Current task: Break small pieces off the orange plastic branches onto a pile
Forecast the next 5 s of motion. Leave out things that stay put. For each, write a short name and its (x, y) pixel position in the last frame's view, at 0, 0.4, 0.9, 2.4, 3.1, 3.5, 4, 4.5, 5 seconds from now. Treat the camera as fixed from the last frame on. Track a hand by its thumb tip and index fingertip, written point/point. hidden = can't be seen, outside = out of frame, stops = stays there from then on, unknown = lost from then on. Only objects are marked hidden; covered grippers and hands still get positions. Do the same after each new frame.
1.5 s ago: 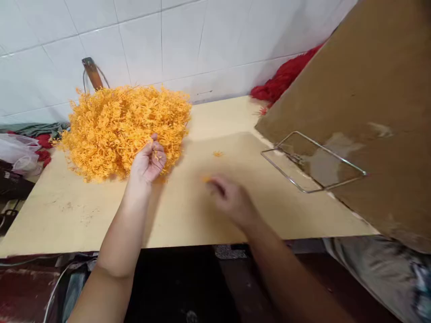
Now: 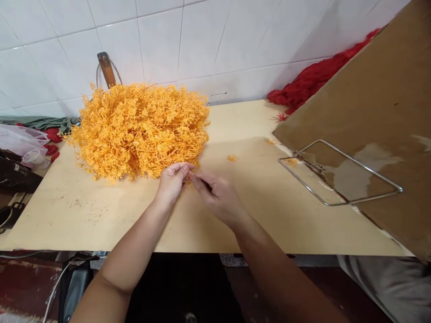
small orange plastic stem: (189, 178) (195, 185) (195, 187) hidden hidden hidden hidden hidden hidden
long orange plastic branch: hidden hidden hidden hidden (238, 181) (221, 200) (194, 204) (189, 209) (190, 203)
left hand: (188, 165)/(193, 168) (196, 171)/(199, 175) (193, 179)/(203, 178) (215, 177)/(214, 154) (152, 144)/(153, 123) (162, 167)/(156, 139) (213, 214)/(207, 206) (195, 214)/(192, 230) (192, 212)/(200, 208)
right hand: (192, 180)/(193, 190) (250, 163)/(258, 152) (254, 154)/(251, 147) unknown

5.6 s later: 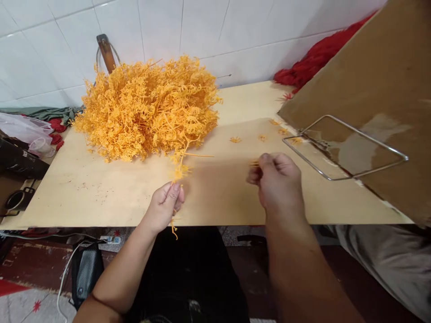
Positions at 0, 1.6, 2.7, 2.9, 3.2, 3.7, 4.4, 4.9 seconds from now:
long orange plastic branch: (177, 182) (166, 182) (181, 190) (191, 186) (205, 189) (200, 186) (226, 176) (216, 181)
left hand: (183, 182)/(183, 199) (172, 190)/(169, 208) (187, 196)/(184, 214) (193, 194)/(193, 211) (212, 202)/(209, 218) (200, 198)/(196, 214) (227, 171)/(221, 169) (209, 164)/(211, 173)
right hand: (251, 153)/(254, 164) (235, 137)/(251, 148) (263, 139)/(266, 156) unknown

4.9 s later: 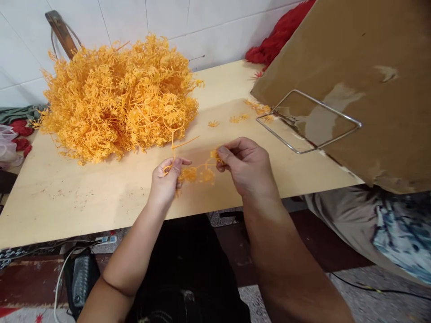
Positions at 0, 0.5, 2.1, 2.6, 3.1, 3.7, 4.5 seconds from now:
long orange plastic branch: (194, 172) (175, 167) (157, 168) (152, 183) (149, 167) (151, 182) (169, 170)
left hand: (184, 157)/(188, 165) (156, 149)/(166, 156) (140, 147)/(147, 154) (131, 145)/(140, 154) (139, 144)/(141, 151) (139, 147)/(143, 154) (150, 144)/(158, 157)
right hand: (211, 147)/(221, 151) (247, 129)/(250, 111) (225, 151)/(222, 145) (163, 207)/(166, 221) (231, 150)/(235, 136) (158, 203)/(165, 214) (163, 181)/(168, 170)

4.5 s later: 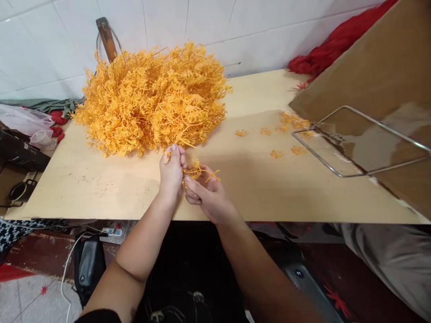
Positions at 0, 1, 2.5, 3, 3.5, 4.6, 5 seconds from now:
heap of orange plastic branches: (152, 100) (152, 100) (149, 110) (142, 114) (137, 117) stops
long orange plastic branch: (192, 170) (156, 155) hidden hidden (102, 183) stops
orange plastic branch: hidden hidden hidden (176, 158) (195, 156) (197, 178) (187, 175)
left hand: (176, 142)/(182, 155) (150, 134)/(157, 145) (155, 150)/(149, 139) unknown
right hand: (185, 179)/(191, 170) (201, 238)/(208, 254) (183, 129)/(191, 131) (164, 162)/(167, 162) (197, 167)/(197, 161) (192, 186)/(199, 187) (174, 206)/(174, 213)

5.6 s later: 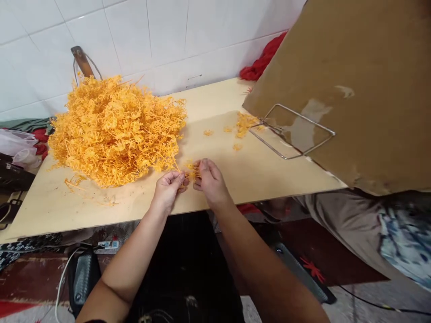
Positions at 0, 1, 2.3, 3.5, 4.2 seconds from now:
orange plastic branch: (187, 171) (185, 166) (180, 170) (197, 180) (196, 185)
left hand: (188, 174)/(184, 178) (184, 162)/(185, 162) (190, 176)/(188, 185) (196, 173)/(201, 178) (193, 166)/(199, 170)
right hand: (198, 159)/(196, 168) (204, 164)/(214, 167) (216, 138)/(225, 121) (207, 180)/(200, 170) (204, 200)/(190, 195)

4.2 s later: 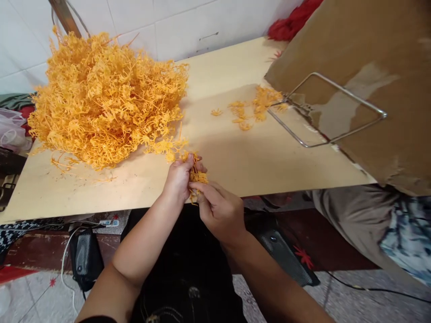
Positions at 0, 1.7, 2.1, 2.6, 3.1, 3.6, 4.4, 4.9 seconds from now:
orange plastic branch: (194, 175) (172, 168) (173, 169) (173, 173) (174, 175) (179, 164) (187, 169) (183, 178)
left hand: (192, 153)/(199, 158) (177, 155)/(184, 153) (184, 163)/(192, 157) (183, 178)/(190, 165) (180, 178)/(189, 165) (184, 160)/(189, 156) (170, 142)/(171, 148) (171, 143)/(176, 148)
right hand: (201, 192)/(187, 186) (223, 141)/(223, 155) (249, 110)/(261, 112) (180, 172)/(182, 174) (203, 150)/(205, 155) (186, 179)/(190, 188) (206, 217)/(200, 220) (186, 178)/(190, 185)

